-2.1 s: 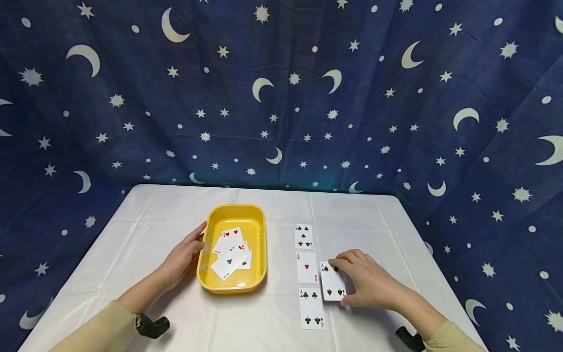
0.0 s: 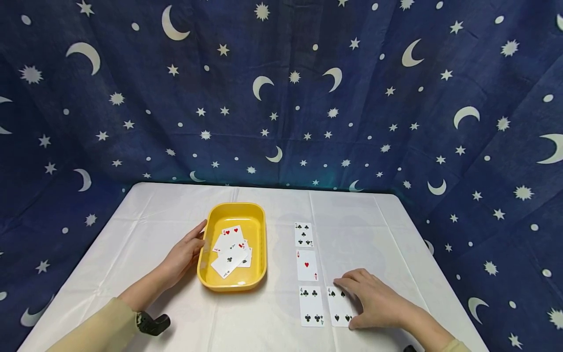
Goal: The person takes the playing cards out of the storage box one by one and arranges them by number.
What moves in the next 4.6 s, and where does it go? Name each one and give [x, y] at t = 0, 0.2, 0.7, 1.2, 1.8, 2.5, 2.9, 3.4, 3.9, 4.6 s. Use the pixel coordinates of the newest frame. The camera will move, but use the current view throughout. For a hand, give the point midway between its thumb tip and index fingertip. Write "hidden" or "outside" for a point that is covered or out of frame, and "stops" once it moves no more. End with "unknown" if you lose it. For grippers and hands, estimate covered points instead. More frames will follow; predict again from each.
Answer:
right hand: [344, 305] [341, 299] [322, 269] [289, 254] [259, 249] [239, 256] [236, 263] [235, 272] [237, 266] [234, 261]

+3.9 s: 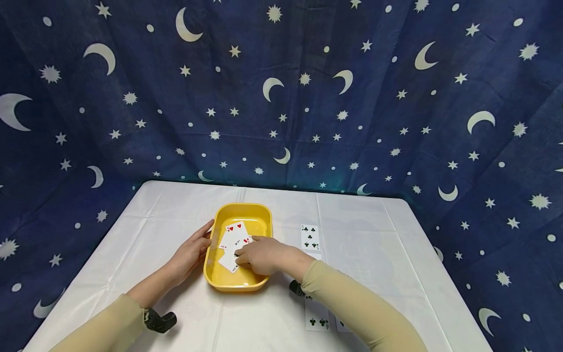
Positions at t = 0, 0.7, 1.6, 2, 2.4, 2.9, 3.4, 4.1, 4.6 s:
ace of clubs card: [237, 254] [237, 252] [239, 252] [239, 252] [239, 251] [239, 250] [251, 239] [299, 235] [328, 245]
right hand: [243, 266] [240, 261] [245, 260] [245, 259] [244, 259] [243, 256] [256, 242] [305, 238] [333, 247]

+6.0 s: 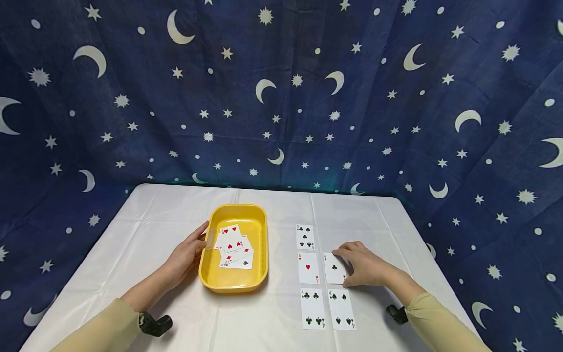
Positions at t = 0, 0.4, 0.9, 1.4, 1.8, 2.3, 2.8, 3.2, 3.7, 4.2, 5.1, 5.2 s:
right hand: [340, 270] [340, 270] [339, 264] [326, 247] [303, 232] [268, 224] [240, 228] [235, 237] [235, 242] [234, 243] [238, 238] [240, 236]

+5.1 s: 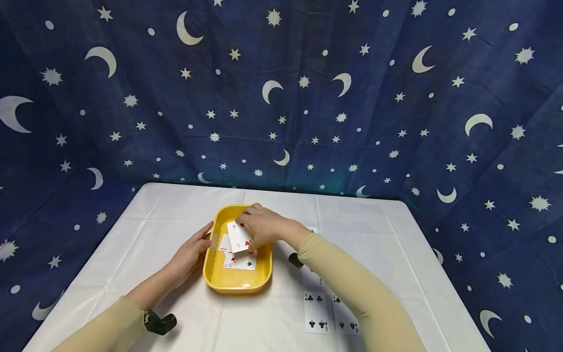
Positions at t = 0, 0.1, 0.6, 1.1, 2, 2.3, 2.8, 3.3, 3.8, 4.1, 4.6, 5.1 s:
four of hearts card: [240, 236] [242, 235] [270, 232] [308, 248] [369, 297] [375, 310] stops
right hand: [242, 238] [245, 237] [273, 232] [312, 250] [373, 300] [380, 312] [382, 316] [382, 315] [379, 308] [366, 289] [317, 255] [270, 232]

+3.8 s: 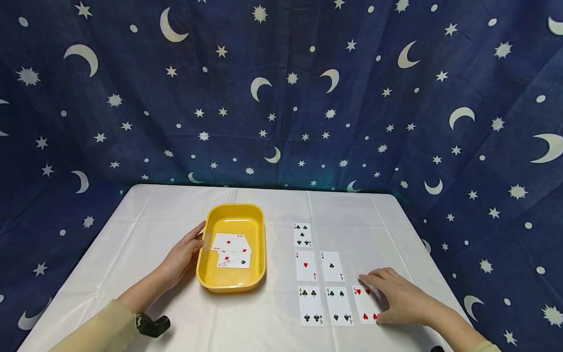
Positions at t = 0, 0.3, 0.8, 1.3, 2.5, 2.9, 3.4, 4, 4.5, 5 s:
right hand: [370, 299] [358, 282] [309, 250] [262, 229] [235, 248] [233, 258] [227, 259] [231, 250] stops

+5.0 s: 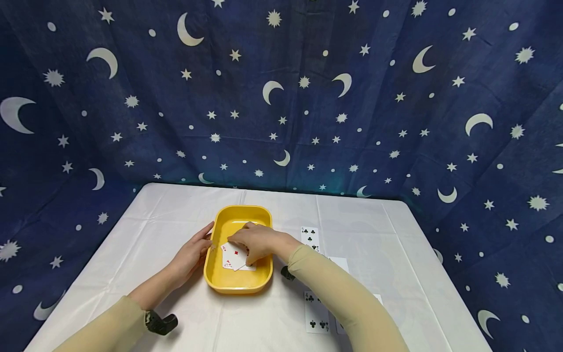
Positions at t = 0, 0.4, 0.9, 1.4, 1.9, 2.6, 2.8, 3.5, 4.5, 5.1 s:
ace of diamonds card: [236, 252] [236, 250] [247, 243] [267, 236] [311, 238] [349, 258] [356, 261] [367, 271] stops
right hand: [238, 254] [238, 251] [248, 243] [270, 237] [315, 239] [354, 260] [360, 264] [370, 274] stops

